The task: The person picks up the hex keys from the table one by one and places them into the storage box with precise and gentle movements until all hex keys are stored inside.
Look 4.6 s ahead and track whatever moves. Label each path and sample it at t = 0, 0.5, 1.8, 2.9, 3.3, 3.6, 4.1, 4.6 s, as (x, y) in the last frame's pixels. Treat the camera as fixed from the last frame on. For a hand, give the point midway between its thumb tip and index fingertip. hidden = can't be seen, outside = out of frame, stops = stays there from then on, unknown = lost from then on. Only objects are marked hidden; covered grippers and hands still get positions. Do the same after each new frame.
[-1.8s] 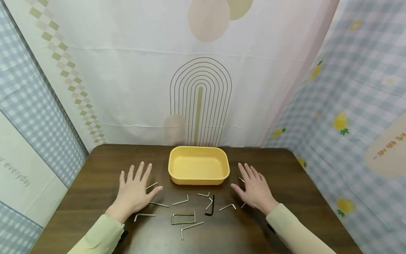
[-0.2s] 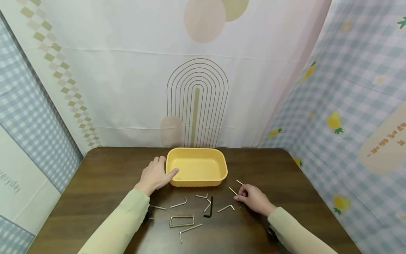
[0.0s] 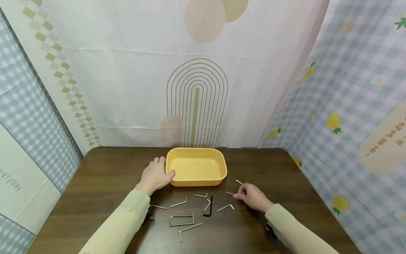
long brass-toned hex key: (235, 195) (236, 195) (245, 178) (208, 168) (202, 170) (200, 172) stops
right hand: (238, 196) (239, 196) (245, 179) (210, 170) (204, 171) (202, 171) (203, 164) (245, 172)

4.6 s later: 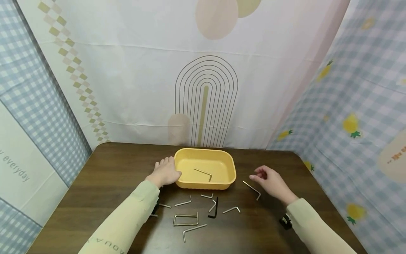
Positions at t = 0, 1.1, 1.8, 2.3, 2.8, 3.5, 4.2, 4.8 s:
long brass-toned hex key: (253, 188) (253, 191) (253, 192) (254, 192) (259, 178) (245, 168) (225, 167) (212, 165)
right hand: (253, 174) (258, 194) (258, 194) (257, 193) (262, 179) (246, 170) (229, 169) (216, 167)

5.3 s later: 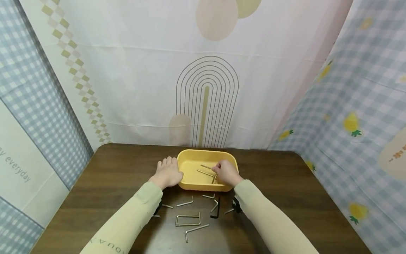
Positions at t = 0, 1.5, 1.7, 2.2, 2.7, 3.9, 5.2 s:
silver hex key: (231, 210) (231, 210) (231, 210) (231, 210) (233, 209) (233, 210) (220, 170)
right hand: (217, 170) (217, 166) (223, 166) (240, 188) (236, 206) (237, 209) (224, 172)

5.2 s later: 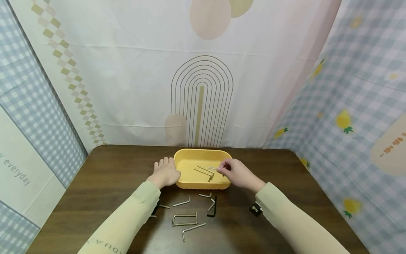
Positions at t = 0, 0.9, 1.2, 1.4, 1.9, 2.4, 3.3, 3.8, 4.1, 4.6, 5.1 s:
silver hex key: (216, 169) (206, 167) stops
black hex key: (215, 209) (215, 209) (215, 209) (215, 209) (215, 209) (215, 209) (215, 209) (215, 210) (215, 211) (221, 212) (228, 212)
right hand: (221, 171) (210, 169) (208, 171) (207, 171) (209, 166) (210, 160) (216, 209) (214, 213) (215, 215) (222, 215) (231, 210)

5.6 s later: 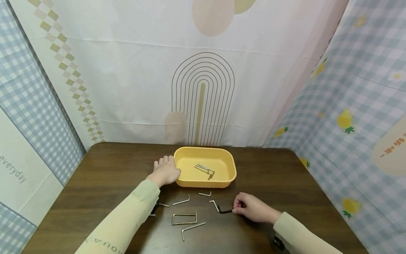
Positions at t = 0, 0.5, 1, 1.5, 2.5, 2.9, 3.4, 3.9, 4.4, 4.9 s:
black hex key: (228, 212) (231, 211) (230, 191) (213, 166) (200, 167) stops
right hand: (236, 210) (238, 211) (236, 192) (219, 170) (206, 169) (206, 169) (207, 165) (217, 170) (221, 191) (218, 207)

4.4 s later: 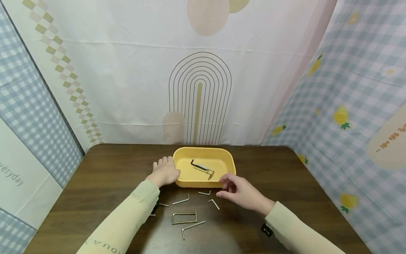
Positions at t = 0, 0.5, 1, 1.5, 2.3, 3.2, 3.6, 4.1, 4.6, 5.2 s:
short silver hex key: (214, 203) (214, 203) (215, 203) (214, 205) (215, 204) (209, 170) (203, 164) (201, 168) (199, 169) (199, 172)
right hand: (220, 189) (218, 205) (218, 206) (218, 207) (220, 203) (213, 170) (208, 166) (206, 168) (204, 168) (206, 164)

